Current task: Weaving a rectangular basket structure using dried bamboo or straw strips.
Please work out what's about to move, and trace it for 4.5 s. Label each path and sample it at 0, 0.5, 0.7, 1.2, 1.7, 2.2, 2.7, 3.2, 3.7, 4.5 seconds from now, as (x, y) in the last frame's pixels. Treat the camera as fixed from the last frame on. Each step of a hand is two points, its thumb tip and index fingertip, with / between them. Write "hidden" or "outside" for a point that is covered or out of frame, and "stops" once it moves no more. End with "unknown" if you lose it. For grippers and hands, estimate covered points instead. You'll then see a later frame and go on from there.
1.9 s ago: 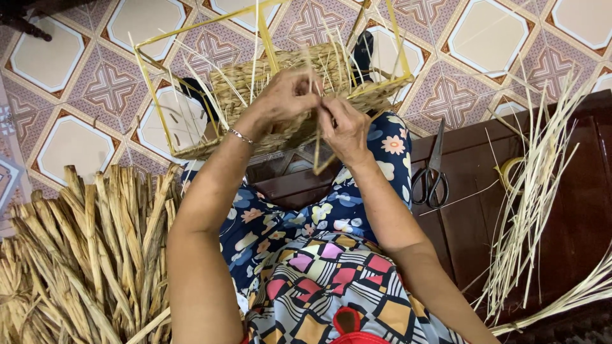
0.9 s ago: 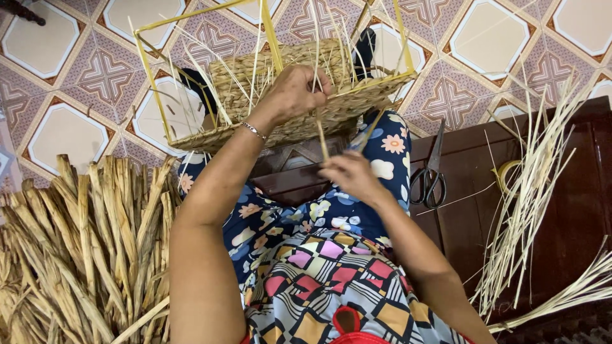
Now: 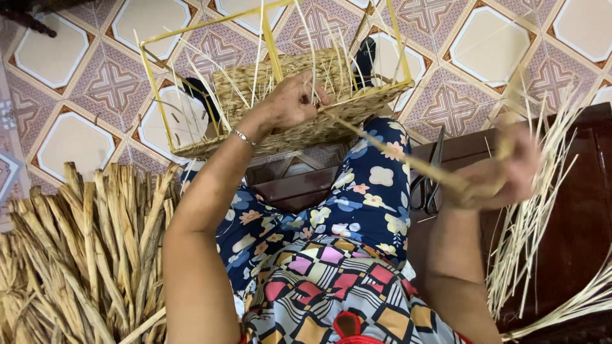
long tan dried straw strip: (459, 183) (386, 158) (368, 139) (365, 140) (363, 140) (343, 127) (339, 94) (304, 58) (305, 53) (316, 59)
left hand: (313, 114)/(321, 108) (325, 109)/(321, 100) (320, 111)/(319, 97) (310, 103)/(332, 70) (309, 94)/(331, 73) (318, 78)/(320, 80) (319, 75)/(326, 79) (315, 56)/(317, 59) (335, 101)/(331, 97) (333, 103)/(330, 97)
right hand: (472, 174)/(504, 150) (380, 158)/(386, 142) (367, 104)/(364, 92) (355, 97)/(358, 87) (341, 96)/(349, 86) (319, 114)/(319, 105) (332, 103)/(336, 105) (334, 114)/(332, 116) (332, 115)/(336, 116) (328, 116)/(336, 112)

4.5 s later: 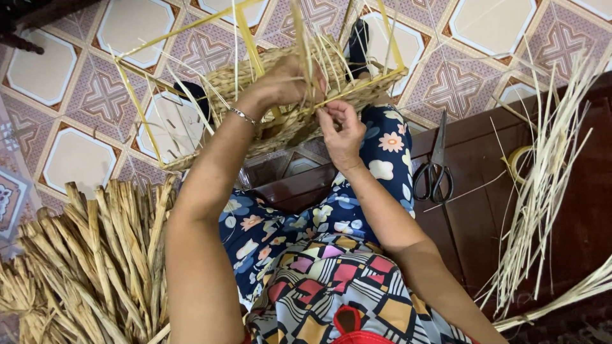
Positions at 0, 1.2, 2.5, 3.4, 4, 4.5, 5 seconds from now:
long tan dried straw strip: (304, 53) (330, 125) (379, 180) (376, 202) (384, 211) (387, 165) (389, 158)
left hand: (325, 97)/(322, 91) (305, 104)/(315, 95) (312, 115)/(315, 103) (301, 113)/(314, 87) (300, 109)/(297, 103) (297, 107)/(293, 102) (303, 104)/(301, 99)
right hand: (322, 111)/(330, 106) (312, 145)/(321, 128) (350, 104)/(356, 109) (335, 115)/(341, 116) (329, 120)/(333, 119) (330, 110)/(330, 113) (331, 111)/(330, 111)

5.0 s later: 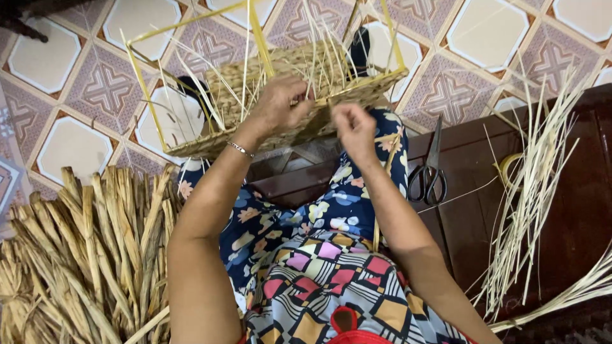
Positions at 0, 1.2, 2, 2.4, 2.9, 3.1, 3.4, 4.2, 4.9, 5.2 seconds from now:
long tan dried straw strip: (390, 162) (380, 156) (368, 209) (350, 190) (363, 200) (364, 199) (370, 199) (371, 158) (362, 160) (360, 158)
left hand: (309, 106)/(307, 100) (322, 100)/(325, 101) (323, 91)/(331, 83) (328, 87)/(329, 81) (321, 93)/(331, 81) (319, 84)/(330, 79) (318, 74)/(323, 72) (303, 116)/(300, 112) (300, 109)/(302, 108) (301, 110)/(301, 111)
right hand: (335, 114)/(334, 114) (333, 115)/(333, 114) (331, 116)/(332, 116) (331, 117)/(329, 116) (340, 111)/(343, 102) (341, 111)/(342, 107) (344, 121)/(350, 109) (322, 129)/(323, 122) (310, 123)/(308, 125) (310, 117)/(308, 126)

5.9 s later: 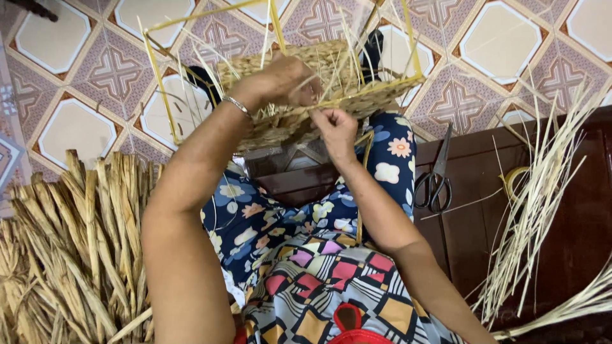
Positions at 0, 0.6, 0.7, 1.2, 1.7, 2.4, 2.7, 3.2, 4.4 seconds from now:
long tan dried straw strip: (365, 158) (368, 159) (368, 159) (366, 160) (364, 187) (363, 189) (370, 181) (383, 179) (389, 170)
left hand: (315, 103)/(313, 103) (306, 103)/(308, 107) (306, 103)/(304, 110) (307, 107)/(306, 108) (316, 89)/(311, 98) (312, 89)/(310, 93) (323, 112)/(330, 91) (319, 108)/(316, 108) (322, 110)/(315, 111)
right hand: (315, 113)/(317, 122) (315, 118)/(316, 122) (315, 117)/(316, 122) (315, 114)/(316, 123) (337, 130)/(336, 129) (334, 115)/(337, 119) (354, 125)/(357, 120) (397, 157)/(385, 156) (395, 183)/(389, 183)

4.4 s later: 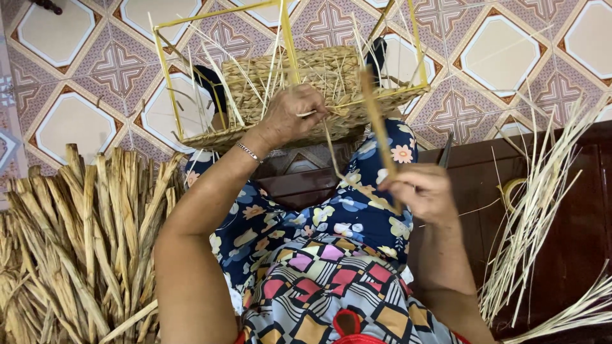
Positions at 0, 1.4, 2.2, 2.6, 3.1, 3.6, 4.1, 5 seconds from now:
long tan dried straw strip: (390, 172) (358, 155) (387, 140) (389, 109) (396, 69) (402, 89) (411, 89) (398, 88)
left hand: (325, 112)/(318, 112) (321, 107)/(316, 105) (321, 110)/(324, 102) (314, 72)/(314, 77) (326, 85)/(332, 74) (332, 99)/(332, 94) (326, 99)/(320, 96) (320, 103)/(323, 52)
right hand: (396, 185)/(390, 184) (352, 114)/(343, 109) (334, 112)/(340, 113) (335, 111)/(343, 111) (334, 112)/(341, 112) (332, 111)/(342, 114) (330, 113)/(340, 111) (331, 138)/(334, 134)

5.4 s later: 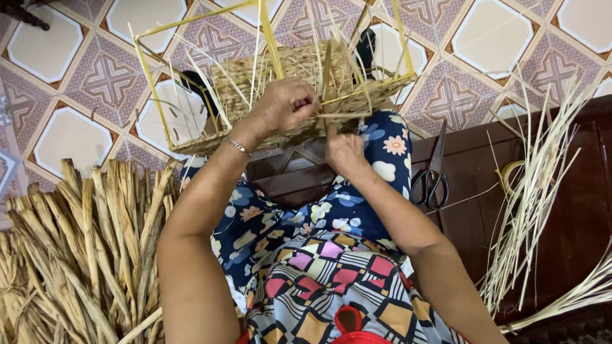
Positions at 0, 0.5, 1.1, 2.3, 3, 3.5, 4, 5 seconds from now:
long tan dried straw strip: (359, 86) (331, 153) (332, 166) (369, 140) (388, 154) (481, 133) (353, 151) (321, 100)
left hand: (314, 105)/(311, 103) (312, 101)/(311, 99) (313, 102)/(315, 100) (318, 107)/(312, 103) (313, 101)/(311, 106) (314, 98)/(310, 85) (319, 103)/(307, 99) (307, 65)/(315, 66)
right hand: (333, 145)/(335, 130) (323, 137)/(332, 123) (336, 147)/(337, 141) (368, 128)/(366, 126) (389, 141)/(380, 140) (492, 154)/(486, 139) (371, 171)/(385, 182) (346, 106)/(344, 108)

